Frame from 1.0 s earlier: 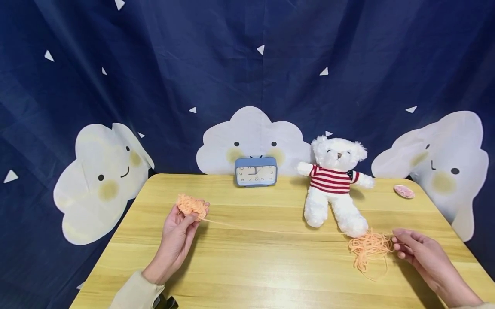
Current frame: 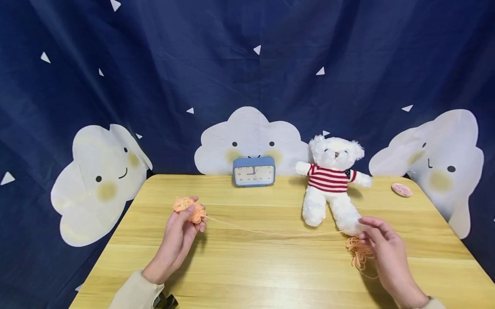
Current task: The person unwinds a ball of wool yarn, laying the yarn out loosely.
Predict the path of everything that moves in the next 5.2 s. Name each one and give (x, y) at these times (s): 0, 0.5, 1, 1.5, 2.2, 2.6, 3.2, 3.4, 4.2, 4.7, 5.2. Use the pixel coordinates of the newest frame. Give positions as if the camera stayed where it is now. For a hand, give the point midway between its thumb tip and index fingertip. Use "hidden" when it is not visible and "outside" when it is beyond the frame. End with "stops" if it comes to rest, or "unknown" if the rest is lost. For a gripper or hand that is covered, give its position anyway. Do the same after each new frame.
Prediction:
ball of orange wool yarn: (191, 209) (192, 209) (195, 210) (196, 211) (196, 210) (193, 208) (190, 212) (192, 217) (190, 215) (187, 214) (182, 215)
left hand: (194, 203) (186, 200) (187, 200) (192, 202) (191, 201) (190, 199) (194, 203) (197, 207) (189, 205) (186, 205) (181, 203)
right hand: (362, 223) (314, 218) (273, 224) (241, 230) (242, 242) (259, 237) (285, 230) (295, 227) (332, 219) (358, 221) (379, 227)

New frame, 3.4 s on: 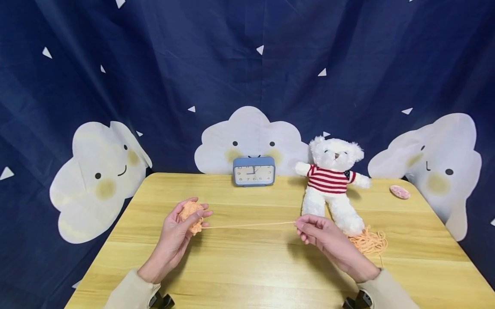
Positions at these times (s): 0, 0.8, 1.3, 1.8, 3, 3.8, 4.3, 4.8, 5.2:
ball of orange wool yarn: (192, 215) (190, 214) (187, 213) (182, 213) (184, 214) (189, 214) (192, 213) (192, 213) (199, 216)
left hand: (197, 205) (189, 204) (186, 203) (181, 202) (191, 203) (192, 206) (195, 204) (193, 206) (200, 210)
right hand: (295, 227) (331, 219) (357, 222) (378, 228) (386, 233) (387, 218) (333, 215) (282, 221) (246, 226)

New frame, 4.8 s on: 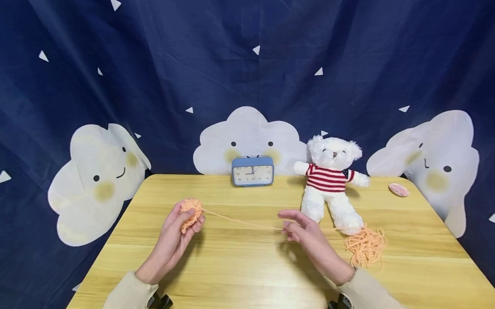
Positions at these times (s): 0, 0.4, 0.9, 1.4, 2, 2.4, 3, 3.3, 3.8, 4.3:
ball of orange wool yarn: (191, 214) (198, 216) (199, 216) (198, 213) (193, 213) (191, 215) (193, 211) (195, 218) (184, 225) (184, 217)
right hand: (281, 221) (245, 226) (227, 234) (251, 229) (282, 220) (301, 215) (336, 212) (351, 215) (370, 218) (389, 219)

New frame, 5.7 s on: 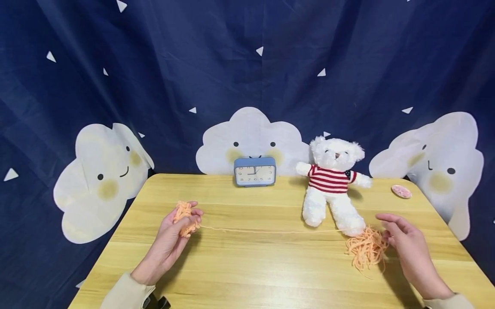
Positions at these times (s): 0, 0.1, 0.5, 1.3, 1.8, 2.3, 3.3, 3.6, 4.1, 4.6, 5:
ball of orange wool yarn: (186, 219) (187, 219) (188, 219) (194, 219) (192, 222) (198, 217) (188, 211) (186, 213) (180, 214) (181, 211) (186, 211)
left hand: (194, 212) (195, 213) (195, 213) (199, 214) (199, 216) (201, 216) (183, 205) (184, 205) (180, 204) (178, 204) (182, 206)
right hand: (379, 220) (368, 220) (323, 220) (255, 234) (263, 233) (293, 213) (339, 220) (358, 222) (381, 222) (395, 229) (388, 234)

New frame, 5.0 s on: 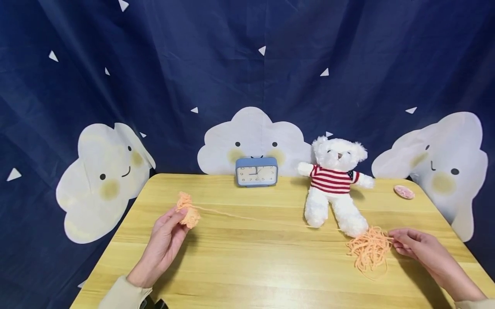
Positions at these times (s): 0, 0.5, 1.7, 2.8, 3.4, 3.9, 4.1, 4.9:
ball of orange wool yarn: (188, 211) (195, 216) (203, 217) (201, 219) (201, 220) (191, 216) (187, 215) (185, 213)
left hand: (184, 206) (194, 209) (200, 212) (202, 214) (200, 216) (188, 212) (185, 210) (180, 208)
right hand: (391, 235) (386, 231) (279, 226) (285, 224) (318, 212) (346, 215) (360, 215) (399, 227)

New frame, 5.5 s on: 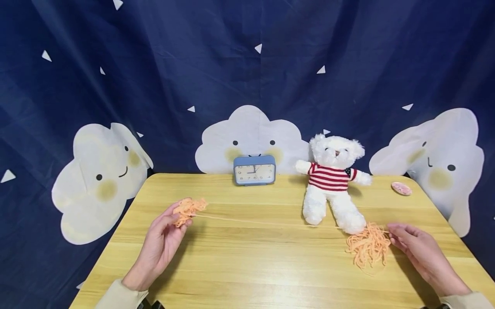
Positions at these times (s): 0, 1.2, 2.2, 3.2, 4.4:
ball of orange wool yarn: (188, 210) (197, 207) (201, 208) (200, 210) (194, 216)
left hand: (180, 208) (188, 205) (191, 210) (190, 210) (185, 207)
right hand: (390, 228) (334, 214) (252, 232) (262, 235) (311, 217)

